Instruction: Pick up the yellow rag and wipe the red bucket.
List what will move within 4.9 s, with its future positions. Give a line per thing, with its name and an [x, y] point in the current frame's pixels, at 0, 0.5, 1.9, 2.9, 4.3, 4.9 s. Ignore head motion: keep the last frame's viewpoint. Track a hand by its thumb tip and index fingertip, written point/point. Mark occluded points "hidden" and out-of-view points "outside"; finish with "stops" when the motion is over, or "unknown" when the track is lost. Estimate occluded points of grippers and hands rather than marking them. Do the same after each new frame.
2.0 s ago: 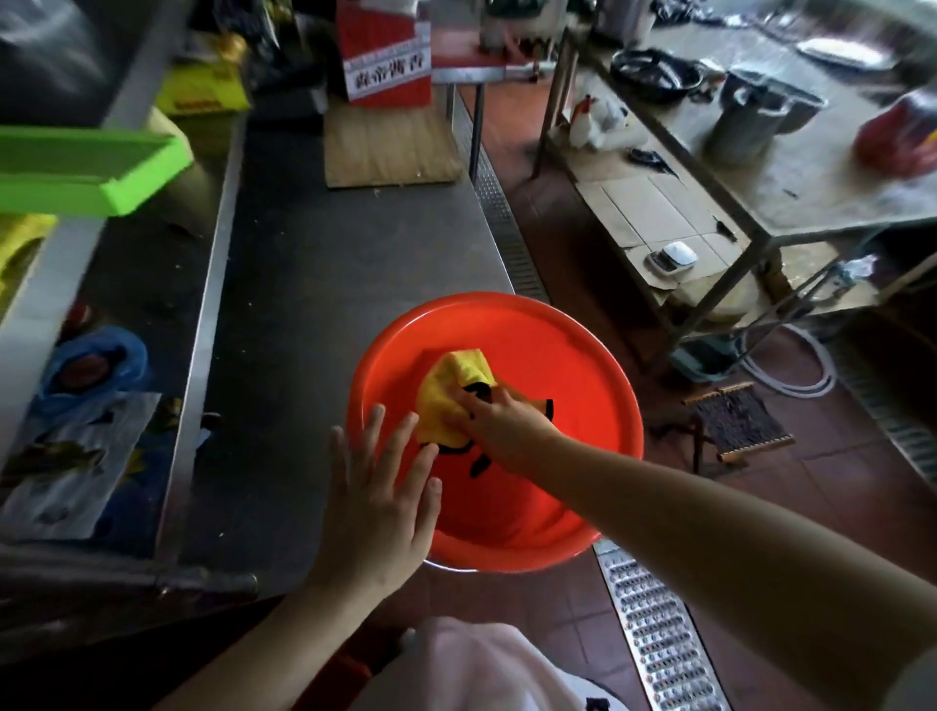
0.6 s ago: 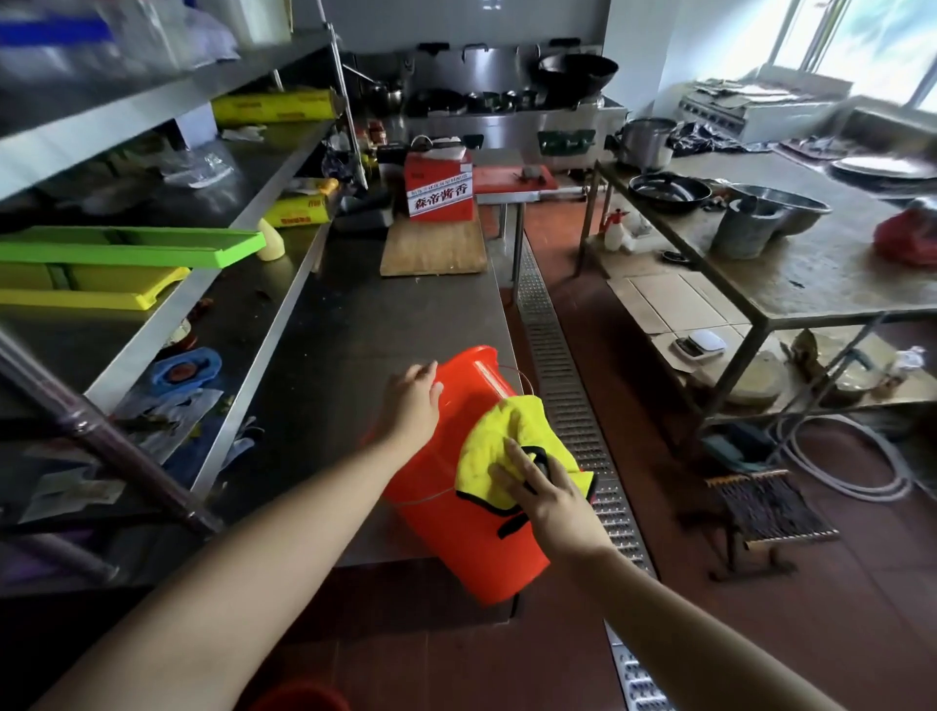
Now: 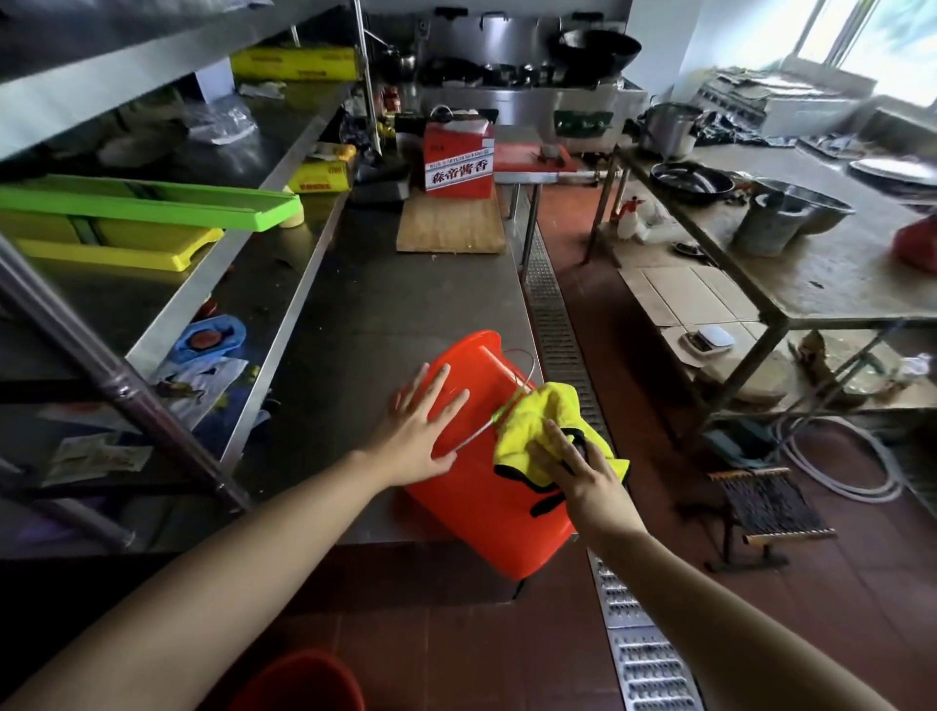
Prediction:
red bucket with wire handle: [483, 457] [478, 450] [478, 449] [483, 443] [469, 449] [463, 451]
yellow rag with black trim: [549, 437] [546, 438] [478, 440] [454, 439] [449, 451] [495, 428]
left hand: [455, 454]/[463, 386] [400, 397]/[419, 358] [385, 399]/[407, 359] [375, 409]/[403, 363] [391, 380]/[417, 349] [381, 385]/[408, 353]
right hand: [578, 487]/[536, 448] [558, 503]/[534, 450] [435, 469]/[441, 417] [411, 491]/[407, 435] [408, 503]/[399, 452] [452, 439]/[465, 393]

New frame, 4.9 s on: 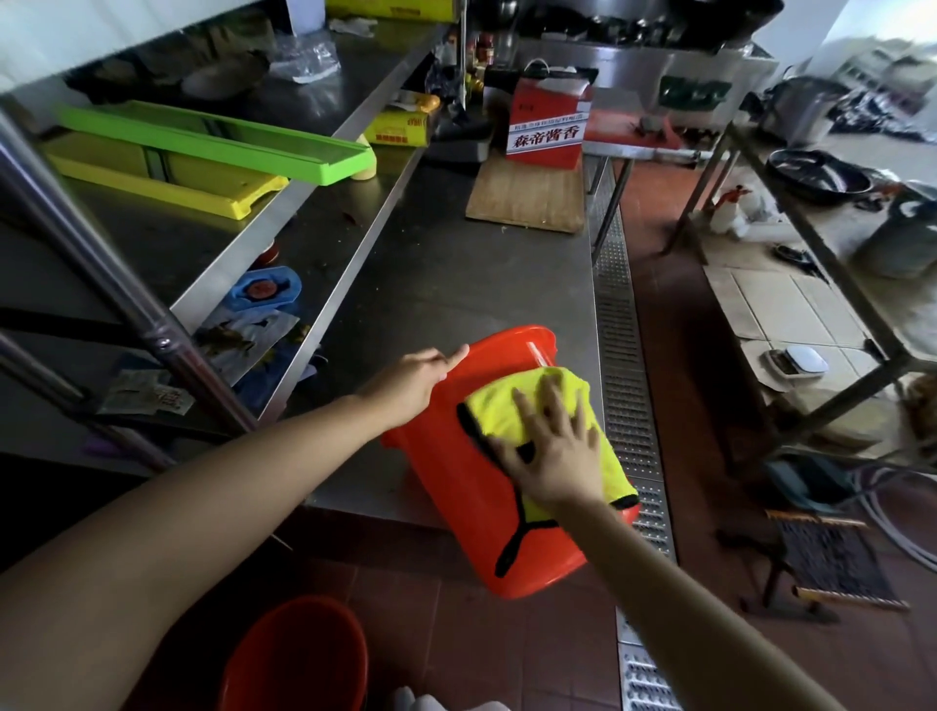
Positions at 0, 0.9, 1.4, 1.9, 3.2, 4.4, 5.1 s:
red bucket with wire handle: [505, 457] [513, 448] [514, 449] [514, 449] [498, 460] [494, 476] [515, 451]
yellow rag with black trim: [545, 440] [518, 515] [556, 511] [475, 430] [531, 496] [536, 512] [504, 437]
left hand: [428, 370]/[462, 340] [429, 371]/[466, 337] [438, 369]/[468, 336] [440, 372]/[465, 344] [392, 425]/[409, 382] [467, 347]/[462, 349] [439, 377]/[443, 354]
right hand: [496, 443]/[518, 393] [476, 563]/[465, 515] [516, 546]/[520, 490] [440, 466]/[444, 414] [488, 524]/[495, 465] [493, 540]/[503, 478] [463, 450]/[478, 402]

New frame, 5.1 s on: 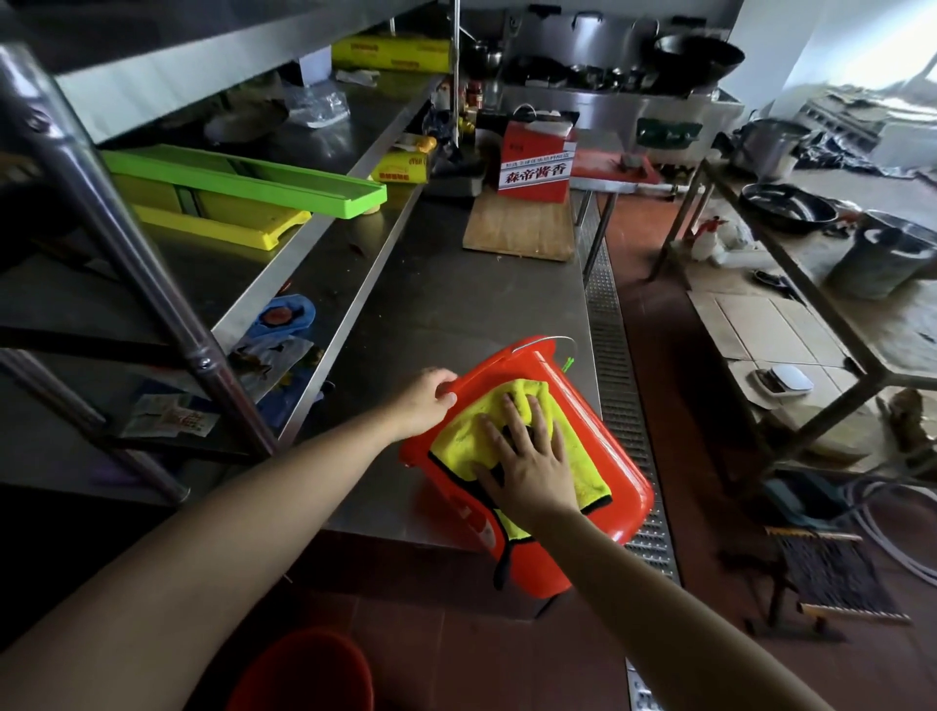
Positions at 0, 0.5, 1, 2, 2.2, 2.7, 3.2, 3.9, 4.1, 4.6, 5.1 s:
red bucket with wire handle: [527, 463] [520, 473] [517, 490] [521, 496] [519, 496] [519, 489] [535, 485] [522, 488] stops
yellow rag with black trim: [517, 450] [501, 447] [547, 441] [528, 481] [504, 494] [574, 482] [558, 497] [589, 513] [523, 534] [559, 538] [512, 482]
left hand: [454, 394]/[456, 372] [456, 386]/[469, 360] [462, 398]/[478, 371] [443, 408]/[463, 382] [434, 413]/[451, 387] [441, 414]/[454, 387] [442, 415]/[460, 390] [473, 385]/[521, 364] [472, 382]/[527, 363] [490, 393]/[518, 366] [494, 391]/[521, 367]
right hand: [478, 463]/[490, 418] [456, 465]/[471, 407] [527, 438]/[544, 399] [475, 504]/[489, 447] [456, 534]/[461, 479] [524, 489]/[545, 437] [522, 529]/[526, 471] [547, 523]/[569, 471] [479, 588]/[477, 530] [518, 577]/[524, 517] [478, 516]/[483, 462]

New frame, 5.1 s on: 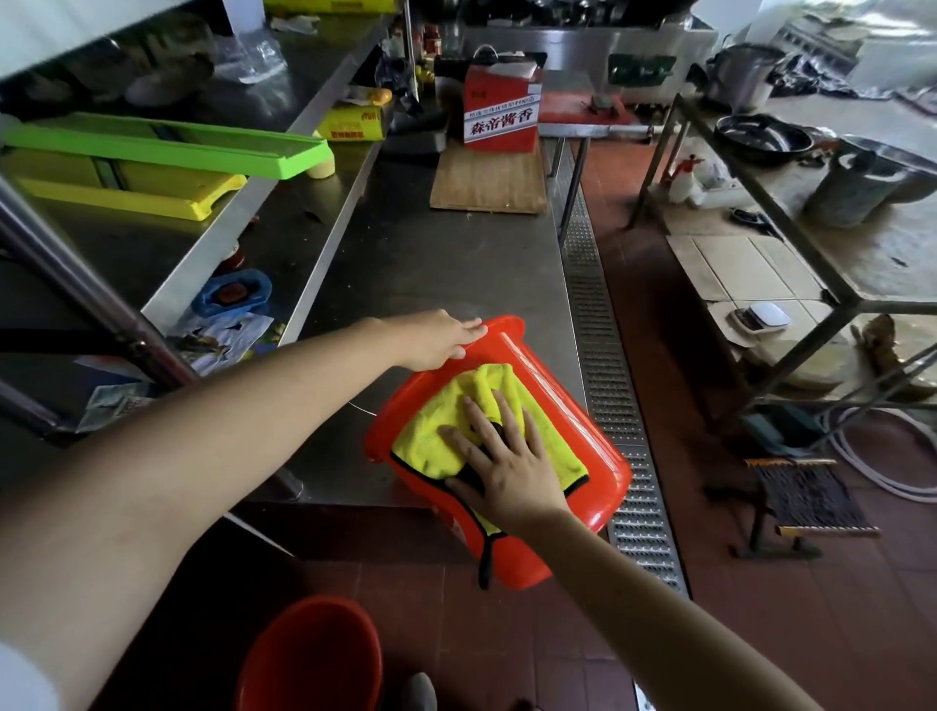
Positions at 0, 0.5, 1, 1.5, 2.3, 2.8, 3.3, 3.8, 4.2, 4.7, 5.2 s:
red bucket with wire handle: [498, 446] [493, 454] [485, 460] [484, 478] [491, 473] [506, 448] [509, 453] [514, 436] [508, 439] [503, 446] [500, 449]
yellow rag with black trim: [483, 440] [509, 453] [551, 498] [487, 431] [513, 481] [490, 416] [490, 424] [514, 404] [514, 391] [500, 426] [544, 411]
left hand: [460, 351]/[486, 324] [447, 355]/[473, 334] [443, 372]/[460, 340] [418, 395]/[436, 361] [474, 344]/[462, 360] [433, 366]/[441, 354] [481, 342]/[488, 326] [474, 339]/[477, 324] [467, 341]/[469, 325] [459, 346]/[462, 329] [459, 345]/[461, 325]
right hand: [452, 476]/[453, 423] [472, 488]/[475, 431] [521, 537]/[522, 477] [452, 455]/[453, 401] [480, 520]/[480, 461] [463, 446]/[467, 397] [458, 451]/[462, 402] [468, 436]/[478, 382] [486, 415]/[484, 364] [464, 461]/[477, 434] [514, 412]/[531, 373]

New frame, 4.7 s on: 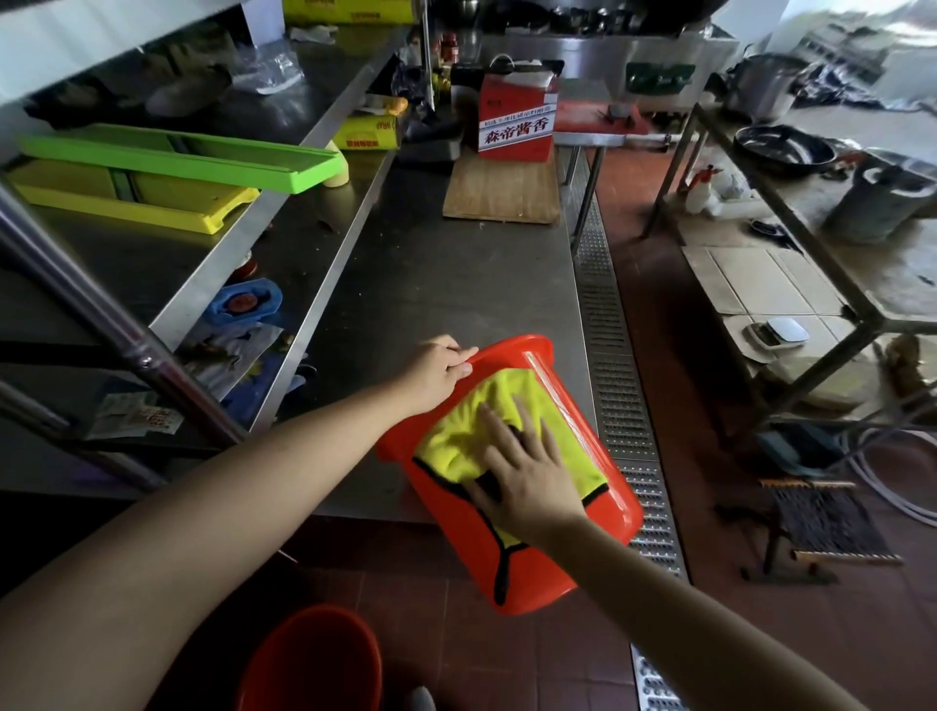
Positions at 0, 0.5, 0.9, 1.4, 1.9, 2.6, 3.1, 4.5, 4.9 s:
red bucket with wire handle: [509, 468] [506, 470] [509, 470] [509, 470] [504, 471] [513, 473] [510, 459] [490, 485] [482, 493]
yellow rag with black trim: [507, 447] [552, 433] [523, 467] [505, 493] [585, 476] [498, 463] [534, 518] [494, 462] [503, 499]
left hand: [467, 364]/[470, 347] [466, 363]/[469, 342] [468, 366]/[471, 346] [468, 364]/[471, 346] [473, 360]/[477, 342] [495, 361]/[498, 346] [485, 360]/[490, 344] [417, 401]/[427, 381] [391, 419]/[398, 397]
right hand: [469, 483]/[483, 454] [521, 434]/[540, 393] [495, 495]/[496, 445] [459, 549]/[458, 493] [564, 472]/[582, 434] [454, 493]/[464, 448] [494, 557]/[500, 506] [462, 487]/[471, 433] [464, 529]/[473, 471]

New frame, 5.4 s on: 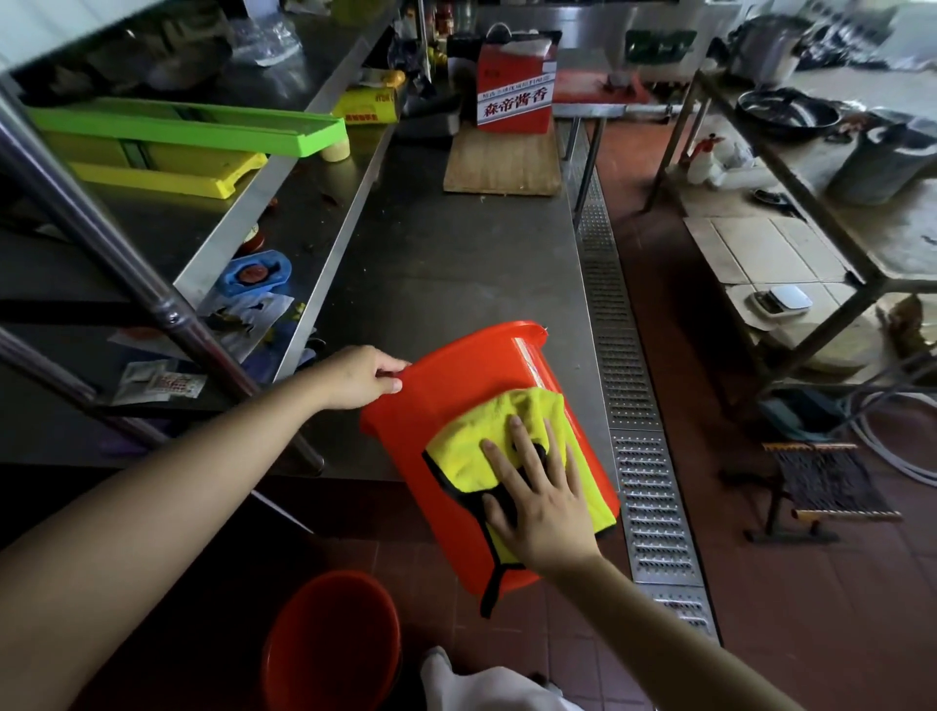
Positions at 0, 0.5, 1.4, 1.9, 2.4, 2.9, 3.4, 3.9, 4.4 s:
red bucket with wire handle: [488, 452] [504, 462] [528, 431] [520, 442] [523, 441] [522, 445] [514, 445] stops
yellow rag with black trim: [517, 466] [511, 474] [503, 411] [560, 380] [506, 416] [524, 435] [584, 432] [575, 449] [529, 488]
left hand: [400, 388]/[410, 362] [523, 331]/[500, 333] [508, 315]/[510, 309] [489, 336]/[490, 328] [486, 336]/[486, 332] [484, 338]/[484, 335] stops
right hand: [488, 494]/[492, 440] [472, 506]/[483, 450] [463, 443]/[472, 391] [549, 375]/[556, 340] [465, 458]/[467, 405] [478, 472]/[485, 420] [556, 427]/[573, 386] [547, 460]/[559, 411] [489, 532]/[488, 480]

